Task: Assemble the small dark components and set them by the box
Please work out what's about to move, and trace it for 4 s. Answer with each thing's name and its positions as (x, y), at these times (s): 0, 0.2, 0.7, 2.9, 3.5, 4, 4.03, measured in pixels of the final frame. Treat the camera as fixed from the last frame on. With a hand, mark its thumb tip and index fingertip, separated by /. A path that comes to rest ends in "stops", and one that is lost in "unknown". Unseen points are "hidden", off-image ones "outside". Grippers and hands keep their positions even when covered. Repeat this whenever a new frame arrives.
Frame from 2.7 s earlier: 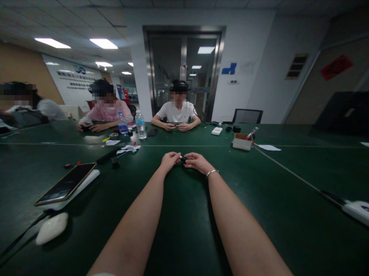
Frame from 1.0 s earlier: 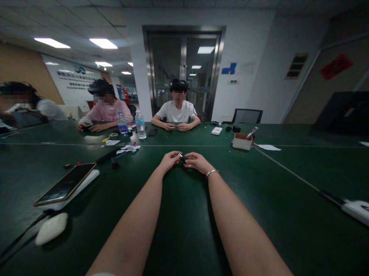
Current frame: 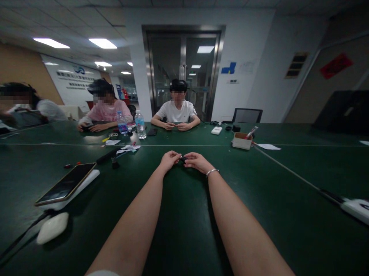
small black plug-like component: (182, 159) (182, 160) (182, 162) (247, 171) stops
left hand: (183, 155)/(180, 156) (183, 154)/(179, 157) (182, 154)/(178, 163) (189, 158)/(185, 162) (179, 152)/(174, 152) (128, 155)/(118, 154) (128, 155)/(119, 155)

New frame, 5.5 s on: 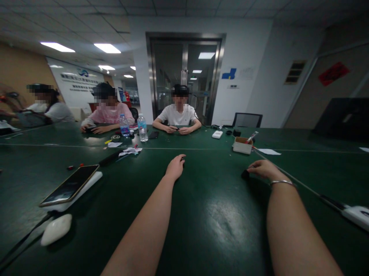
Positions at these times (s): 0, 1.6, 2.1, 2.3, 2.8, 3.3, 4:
small black plug-like component: (246, 175) (276, 184) stops
left hand: (184, 160)/(186, 156) (184, 161)/(184, 158) (178, 154)/(179, 153) (181, 155)/(180, 153) (183, 159)/(181, 157) (181, 156)/(179, 161) (181, 155)/(179, 163)
right hand: (248, 170)/(248, 170) (260, 157)/(272, 153) (182, 159)/(183, 157) (184, 158)/(184, 158) (185, 161)/(186, 158) stops

